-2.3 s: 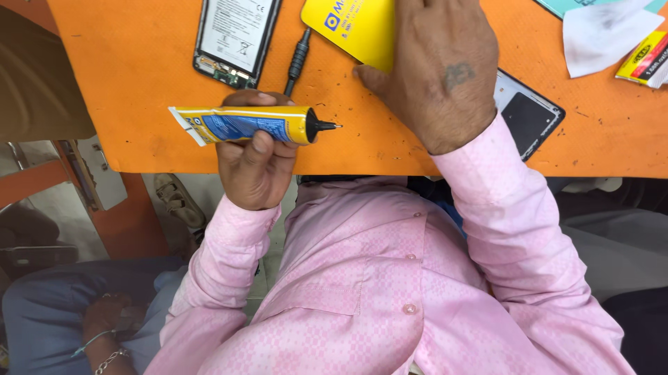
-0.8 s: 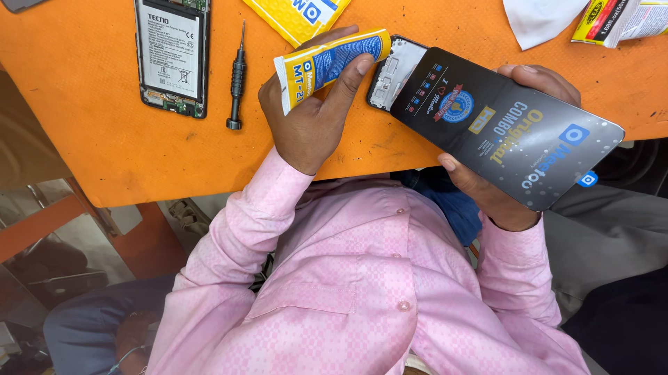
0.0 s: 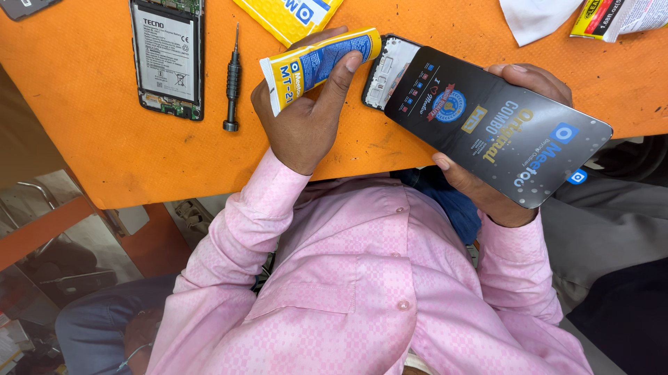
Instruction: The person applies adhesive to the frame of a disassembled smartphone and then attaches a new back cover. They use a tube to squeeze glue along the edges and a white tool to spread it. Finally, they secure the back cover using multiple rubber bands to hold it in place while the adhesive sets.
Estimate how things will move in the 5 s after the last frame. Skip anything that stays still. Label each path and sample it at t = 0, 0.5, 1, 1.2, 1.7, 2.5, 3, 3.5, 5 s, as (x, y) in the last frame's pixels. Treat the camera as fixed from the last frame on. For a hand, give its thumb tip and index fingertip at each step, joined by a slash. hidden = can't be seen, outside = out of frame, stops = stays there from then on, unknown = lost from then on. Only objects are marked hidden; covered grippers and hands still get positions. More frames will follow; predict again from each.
yellow and blue glue tube: (319, 66) (317, 68) (315, 70) (314, 71) (311, 80) (309, 90) (309, 97) (309, 102) (305, 119)
left hand: (353, 60)/(340, 37) (349, 62)/(336, 41) (348, 65)/(337, 45) (347, 66)/(336, 44) (345, 73)/(335, 54) (344, 85)/(334, 63) (343, 91)/(333, 70) (343, 97)/(331, 76) (336, 113)/(325, 93)

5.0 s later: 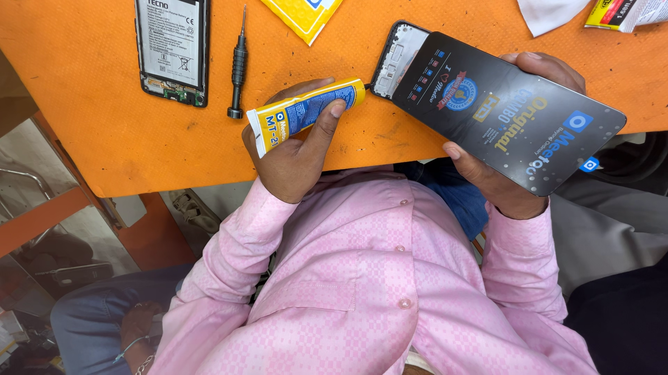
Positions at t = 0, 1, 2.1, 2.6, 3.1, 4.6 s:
yellow and blue glue tube: (307, 111) (305, 116) outside outside outside outside
replacement phone screen with gold backing: (507, 112) (506, 111) (487, 114) (482, 116) (490, 105) (336, 32)
black and silver phone frame: (401, 63) (398, 62) (390, 65) (385, 70) (391, 69) (419, 86)
left hand: (338, 106)/(327, 86) (336, 112)/(327, 93) outside unknown
right hand: (440, 141)/(519, 70) (439, 141)/(524, 69) (431, 142)/(507, 68) (427, 143)/(496, 73) (429, 133)/(502, 53) (423, 70)/(430, 63)

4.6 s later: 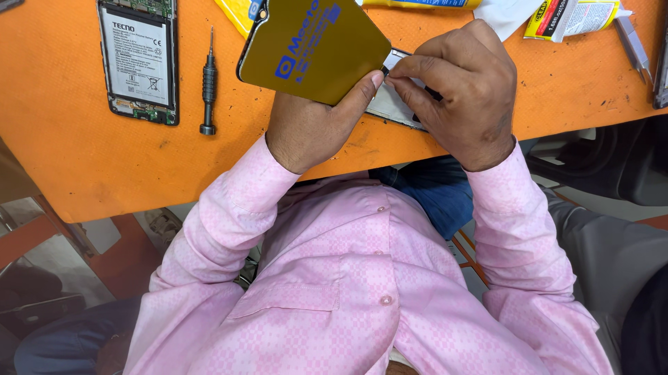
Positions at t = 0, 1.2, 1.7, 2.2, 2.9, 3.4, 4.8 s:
right hand: (400, 78)/(405, 72) (397, 87)/(403, 81) (393, 84)/(403, 75) (395, 85)/(395, 79) (404, 87)/(410, 83) (394, 102)/(397, 94) (393, 88)/(401, 79)

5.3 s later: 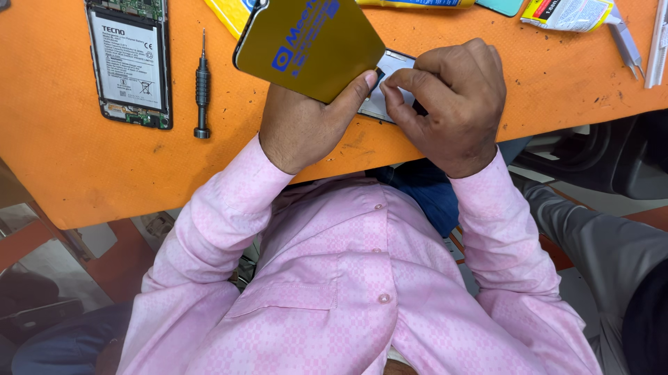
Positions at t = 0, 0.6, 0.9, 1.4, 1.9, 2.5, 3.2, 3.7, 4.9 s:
replacement phone screen with gold backing: (309, 42) (314, 40) (326, 27) (353, 37) (347, 4) (297, 1) (426, 51) outside outside
white utility knife: (657, 50) (657, 50) (657, 50) (657, 50) (657, 50) (657, 50) (431, 111) (311, 143) (324, 133)
left hand: (370, 80)/(367, 66) (377, 79)/(370, 53) (385, 78)/(366, 55) (374, 89)/(326, 67) outside outside outside (431, 86)/(435, 68) (420, 73)/(423, 61)
right hand: (388, 85)/(399, 82) (387, 60)/(383, 25) (388, 55)/(377, 43) (400, 35)/(392, 39) (432, 28)/(397, 13) (433, 29)/(413, 17) (454, 2)/outside (428, 13)/(408, 5) (427, 19)/(400, 15)

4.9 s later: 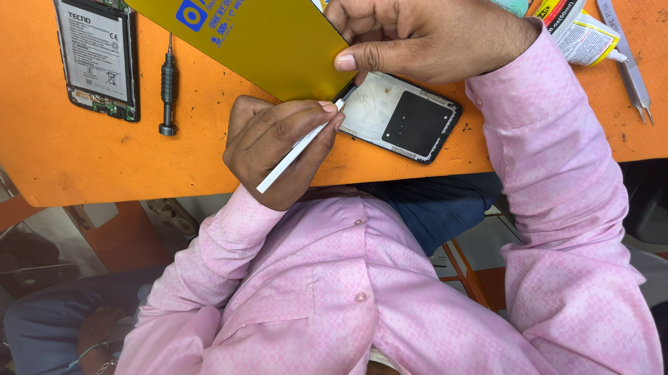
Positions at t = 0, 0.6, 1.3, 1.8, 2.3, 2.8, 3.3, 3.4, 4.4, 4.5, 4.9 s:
replacement phone screen with gold backing: (256, 36) (255, 39) (254, 41) (253, 41) (255, 38) (254, 36) (256, 38) (257, 38) (256, 53) (258, 62) (247, 51)
white utility knife: (299, 148) (297, 149) (295, 148) (296, 149) (299, 149) (296, 149) (262, 204) (241, 209) hidden hidden hidden
left hand: (336, 116)/(328, 109) (336, 119)/(329, 110) (337, 122)/(328, 112) (338, 123)/(329, 113) (339, 122)/(330, 112) (336, 119)/(328, 107) (308, 174)/(298, 164) (282, 176)/(269, 168) (333, 108)/(322, 79) (341, 111)/(331, 75) (326, 93)/(325, 75)
right hand: (339, 65)/(317, 58) (340, 66)/(320, 54) (338, 66)/(320, 56) (337, 67)/(327, 55) (340, 64)/(326, 50) (339, 62)/(332, 46) (339, 60)/(338, 46) (340, 60)/(342, 45) (348, 81)/(330, 73) (345, 86)/(330, 77) (370, 54)/(365, 15)

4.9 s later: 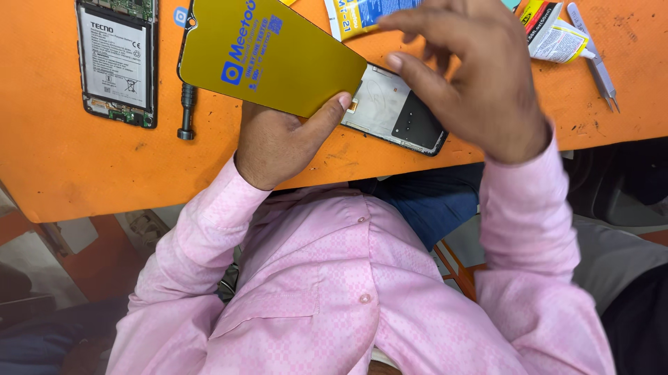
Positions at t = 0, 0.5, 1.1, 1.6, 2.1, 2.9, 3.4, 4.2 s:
replacement phone screen with gold backing: (269, 57) (264, 56) (263, 57) (264, 58) (266, 60) (288, 60) (337, 100) (414, 120)
thin blue liner strip: hidden hidden hidden hidden (353, 106) (512, 78) (513, 71) (513, 71)
left hand: (344, 97)/(342, 81) (335, 91)/(333, 77) (333, 89)/(331, 81) (332, 90)/(329, 86) (330, 90)/(328, 79) (332, 87)/(326, 75) (340, 94)/(335, 68) (365, 139)/(396, 56)
right hand: (388, 61)/(386, 25) (364, 105)/(364, 69) (356, 107)/(357, 74) (354, 89)/(358, 79) (376, 117)/(378, 109) (524, 91)/(541, 85) (385, 141)/(470, 65) (374, 174)/(468, 83)

